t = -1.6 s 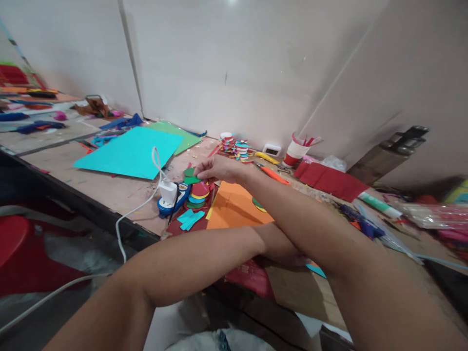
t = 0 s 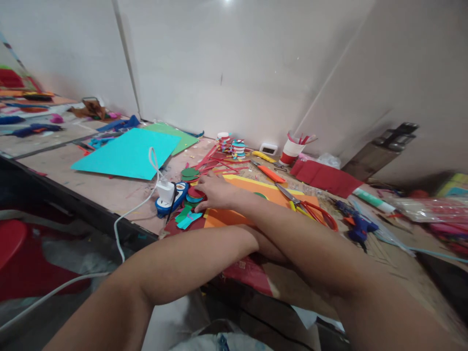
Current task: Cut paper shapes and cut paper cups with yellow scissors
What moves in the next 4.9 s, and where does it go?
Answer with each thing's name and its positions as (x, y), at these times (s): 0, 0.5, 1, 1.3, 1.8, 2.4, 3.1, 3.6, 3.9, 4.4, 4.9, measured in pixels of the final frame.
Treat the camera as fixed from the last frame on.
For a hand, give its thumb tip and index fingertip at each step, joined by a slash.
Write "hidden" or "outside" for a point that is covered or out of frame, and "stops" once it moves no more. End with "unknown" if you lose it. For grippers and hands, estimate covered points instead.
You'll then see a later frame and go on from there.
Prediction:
stack of colored paper circles: (195, 194) (214, 178) (235, 161) (285, 170) (282, 182) (283, 182) (283, 182) (283, 180) (281, 180) (279, 182) (280, 185)
right hand: (194, 211)/(197, 193) (197, 193)/(197, 194) (243, 164)/(237, 168) (294, 176)/(285, 176) (275, 191)/(277, 179) (282, 195)/(284, 172) (280, 195)/(286, 174) (285, 192)/(290, 171) (287, 189)/(292, 169) (284, 191)/(286, 169) (281, 195)/(278, 176)

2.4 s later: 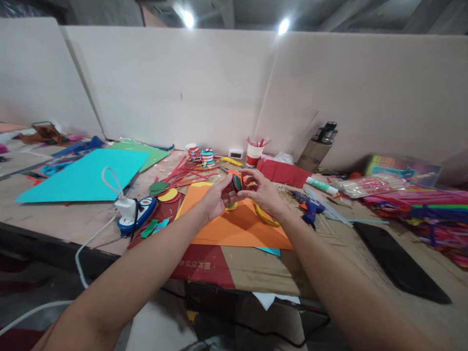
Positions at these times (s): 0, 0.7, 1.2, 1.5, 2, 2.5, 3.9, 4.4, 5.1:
left hand: (231, 174)/(240, 180) (229, 174)/(238, 180) (227, 171)/(238, 177) (224, 171)/(238, 177) (225, 175)/(238, 180) (228, 177)/(241, 184) (230, 184)/(235, 183) (234, 181)/(229, 179) (233, 179)/(227, 176)
right hand: (239, 193)/(238, 173) (237, 194)/(240, 175) (240, 190)/(243, 171) (241, 187)/(245, 169) (240, 189)/(240, 170) (238, 193)/(235, 177) (239, 191)/(240, 172) (247, 178)/(243, 170) (247, 177)/(249, 174)

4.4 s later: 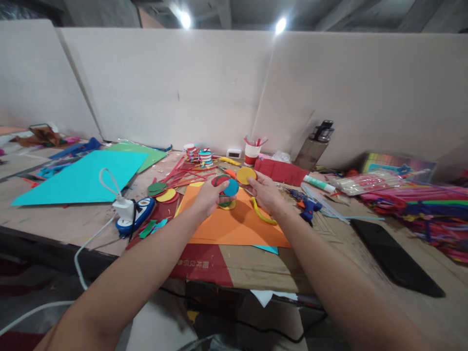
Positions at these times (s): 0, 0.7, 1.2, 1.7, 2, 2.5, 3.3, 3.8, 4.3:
left hand: (232, 181)/(226, 178) (230, 178)/(224, 176) (229, 180)/(231, 176) (228, 175)/(225, 175) (229, 179)/(224, 175) (229, 178)/(224, 171) (223, 176)/(220, 176) (237, 183)/(233, 180) (235, 181)/(231, 179)
right hand: (244, 177)/(240, 170) (244, 176)/(246, 173) (239, 185)/(241, 181) (241, 181)/(241, 181) (245, 178)/(246, 178) (247, 178)/(247, 175) (245, 179)/(248, 178) (232, 186)/(238, 190) (235, 184)/(235, 185)

